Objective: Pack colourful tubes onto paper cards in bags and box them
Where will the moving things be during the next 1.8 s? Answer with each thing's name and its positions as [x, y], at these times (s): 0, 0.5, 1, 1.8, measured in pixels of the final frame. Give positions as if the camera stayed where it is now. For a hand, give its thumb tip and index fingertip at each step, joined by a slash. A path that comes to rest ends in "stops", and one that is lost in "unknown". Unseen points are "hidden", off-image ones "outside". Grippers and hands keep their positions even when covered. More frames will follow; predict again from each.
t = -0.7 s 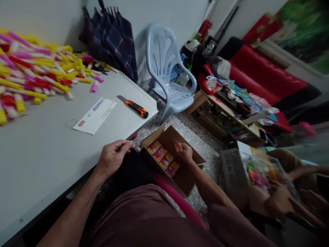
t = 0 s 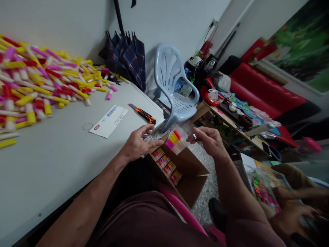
clear bag of coloured tubes: [176, 141] [116, 170] [75, 180] [96, 223]
left hand: [162, 142]/[155, 129] [118, 143]/[120, 144] [65, 156]/[74, 155] [77, 209]/[87, 205]
right hand: [193, 130]/[190, 137] [137, 131]/[131, 135] [78, 152]/[80, 156] [104, 190]/[98, 194]

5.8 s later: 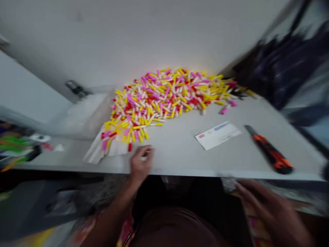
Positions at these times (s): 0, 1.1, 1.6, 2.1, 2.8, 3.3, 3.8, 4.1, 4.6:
clear plastic bag: hidden [109, 150] [132, 154] [158, 157] [177, 154] [165, 148] [165, 148] [162, 150] [163, 153]
left hand: [154, 152]/[154, 150] [113, 142]/[114, 148] unknown
right hand: [231, 179]/[228, 174] [190, 149]/[192, 142] [192, 147]/[194, 141] [184, 155]/[183, 148] [182, 159]/[181, 153] [179, 153]/[177, 144] [174, 158]/[172, 153] [171, 157]/[170, 149] [175, 160]/[172, 156]

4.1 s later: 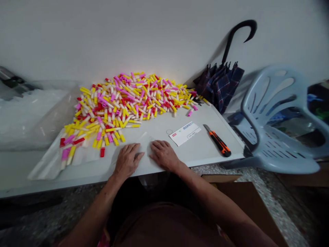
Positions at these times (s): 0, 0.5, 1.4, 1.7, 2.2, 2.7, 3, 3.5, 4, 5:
white printed paper card: [185, 133] [185, 133] [185, 133] [183, 134] [193, 130] [181, 142] [177, 146] [177, 150] [169, 150] [149, 154]
clear plastic bag: [141, 151] [141, 154] [137, 152] [134, 153] [134, 154] [135, 156] [135, 156] [136, 157] [136, 156] [128, 160]
left hand: [143, 153]/[143, 147] [138, 158]/[140, 153] [148, 149]/[149, 151] [148, 150]/[149, 151] [147, 150]/[149, 152] [149, 151]/[150, 152] [149, 151]/[150, 152] [150, 151]/[151, 152] [152, 152]/[153, 154] [150, 153]/[151, 156]
right hand: [150, 156]/[148, 149] [153, 158]/[151, 155] [166, 149]/[165, 141] [187, 132]/[197, 124] [205, 129]/[209, 124] [196, 143]/[200, 141] [192, 147]/[197, 145] [191, 151]/[196, 149] [182, 149]/[184, 146] [147, 138]/[149, 135]

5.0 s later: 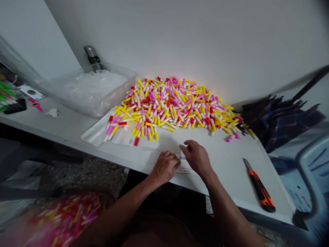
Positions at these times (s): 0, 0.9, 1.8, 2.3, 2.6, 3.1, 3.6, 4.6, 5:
white printed paper card: [180, 163] [181, 162] [181, 162] [181, 162] [181, 162] [181, 162] [181, 162] [175, 159] [170, 160]
yellow and white tube: hidden [201, 153] [189, 166] [184, 162] [182, 163] [176, 159] hidden hidden hidden
right hand: [182, 147]/[184, 144] [201, 154]/[199, 148] [195, 172]/[193, 172] [190, 170]/[187, 171] [189, 171]/[185, 170] [179, 167]/[185, 166] [179, 168]/[181, 158] [174, 164]/[178, 143] [173, 163]/[180, 143]

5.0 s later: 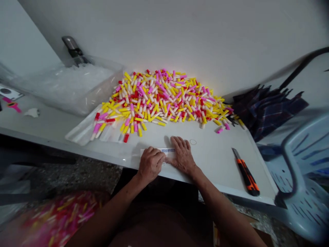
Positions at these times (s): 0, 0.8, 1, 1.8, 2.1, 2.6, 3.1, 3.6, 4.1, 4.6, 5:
yellow and white tube: hidden hidden hidden [165, 134] [188, 149] [188, 154] [178, 155] [163, 153] hidden hidden hidden
right hand: [164, 157]/[170, 137] [159, 160]/[164, 139] [167, 157]/[168, 139] [167, 137]/[169, 140] [197, 148]/[196, 151] [187, 153]/[190, 150] [180, 157]/[181, 161] [171, 159]/[170, 156] [166, 162]/[166, 142] [159, 159]/[163, 139] [166, 146]/[165, 137]

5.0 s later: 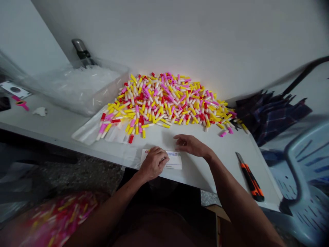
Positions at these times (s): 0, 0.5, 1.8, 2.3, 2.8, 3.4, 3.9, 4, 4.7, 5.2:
yellow and white tube: hidden [157, 134] [178, 160] [170, 159] hidden hidden hidden hidden hidden hidden
yellow and white tube: hidden hidden hidden hidden hidden [167, 133] [181, 138] [192, 145] [176, 166] [177, 165]
right hand: [171, 148]/[169, 139] [157, 136]/[159, 139] [181, 164]/[178, 162] [176, 160]/[176, 153] [171, 167]/[171, 144] [163, 136]/[166, 135] [186, 134]/[185, 135] [197, 138]/[194, 137] [175, 161]/[177, 164] [182, 173]/[180, 165]

